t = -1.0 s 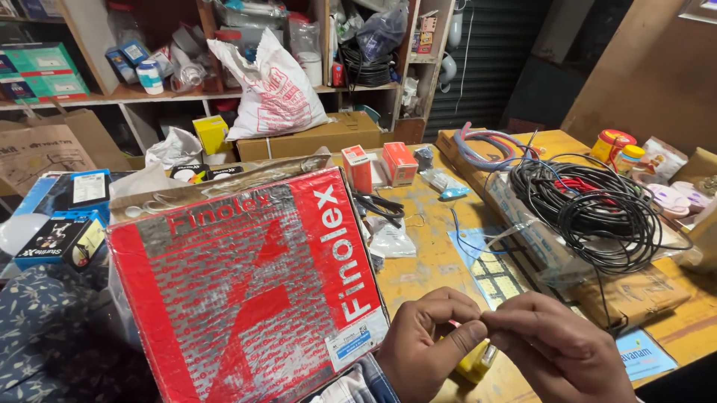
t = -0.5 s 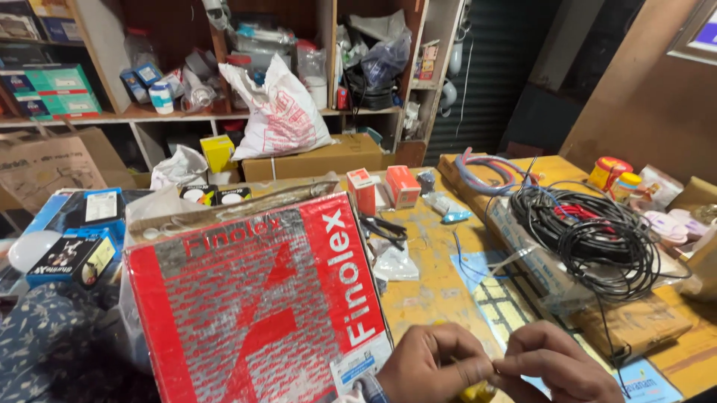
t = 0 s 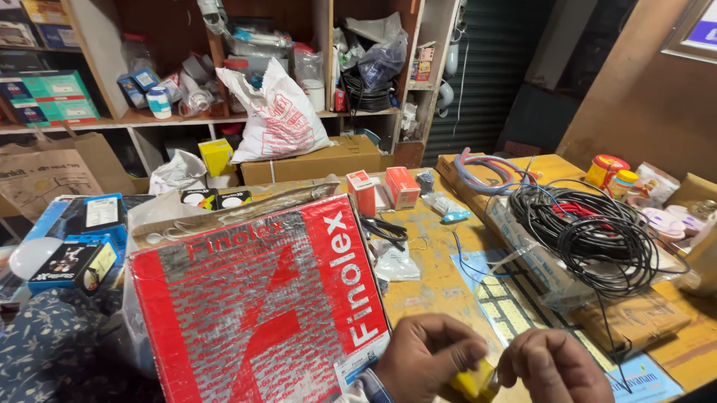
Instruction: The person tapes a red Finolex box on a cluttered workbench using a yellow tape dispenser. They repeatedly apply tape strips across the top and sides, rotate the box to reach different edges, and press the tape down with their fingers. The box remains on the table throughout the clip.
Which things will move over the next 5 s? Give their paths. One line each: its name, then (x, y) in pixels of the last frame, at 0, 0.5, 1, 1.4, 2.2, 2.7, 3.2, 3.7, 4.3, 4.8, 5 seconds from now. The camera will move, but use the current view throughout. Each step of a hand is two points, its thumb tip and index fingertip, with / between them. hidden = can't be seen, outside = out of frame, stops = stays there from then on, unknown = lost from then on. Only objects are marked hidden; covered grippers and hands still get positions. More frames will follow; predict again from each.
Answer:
yellow tape dispenser: (470, 381) (470, 381) (470, 381) (477, 376) (478, 375) (490, 374) (492, 381) (498, 386) (497, 374) (489, 362) (488, 360)
left hand: (481, 353)/(482, 352) (473, 343)/(469, 334) (474, 348)/(468, 314) (463, 362)/(470, 322) outside/(481, 326) outside/(485, 328) outside/(490, 338) outside/(494, 334) outside/(505, 349) outside/(512, 371) outside/(513, 376)
right hand: (530, 352)/(521, 363) (580, 363)/(573, 348) (700, 366)/(696, 345) (704, 379)/(706, 351) (513, 377)/(510, 390) (511, 376)/(507, 386) (507, 376)/(506, 385) (537, 368)/(538, 383) (538, 390)/outside (541, 392)/outside (537, 391)/outside

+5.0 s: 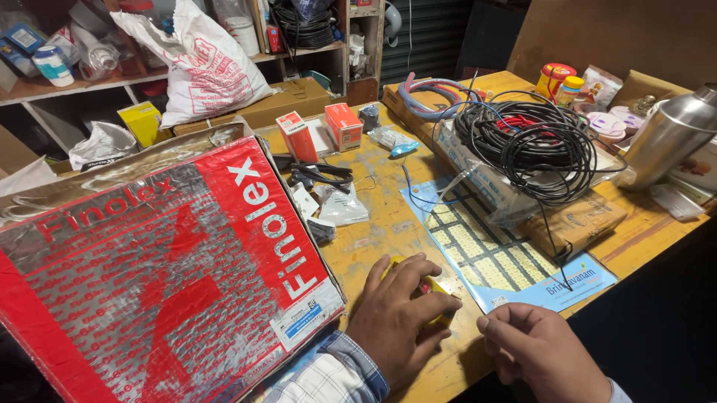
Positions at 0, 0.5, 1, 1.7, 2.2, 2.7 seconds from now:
red Finolex box: (166, 280) (166, 280) (166, 280) (166, 280) (182, 282) (175, 306)
yellow tape dispenser: (426, 297) (431, 299) (433, 301) (394, 339) hidden hidden
strip of clear tape: (468, 316) (473, 302) (459, 320) hidden hidden hidden
left hand: (446, 337)/(453, 307) (447, 339)/(456, 311) (449, 340)/(460, 307) (400, 329)/(380, 270) outside outside
right hand: (483, 314)/(489, 335) (503, 298)/(491, 300) (471, 310)/(470, 326) (461, 283)/(446, 293) unknown

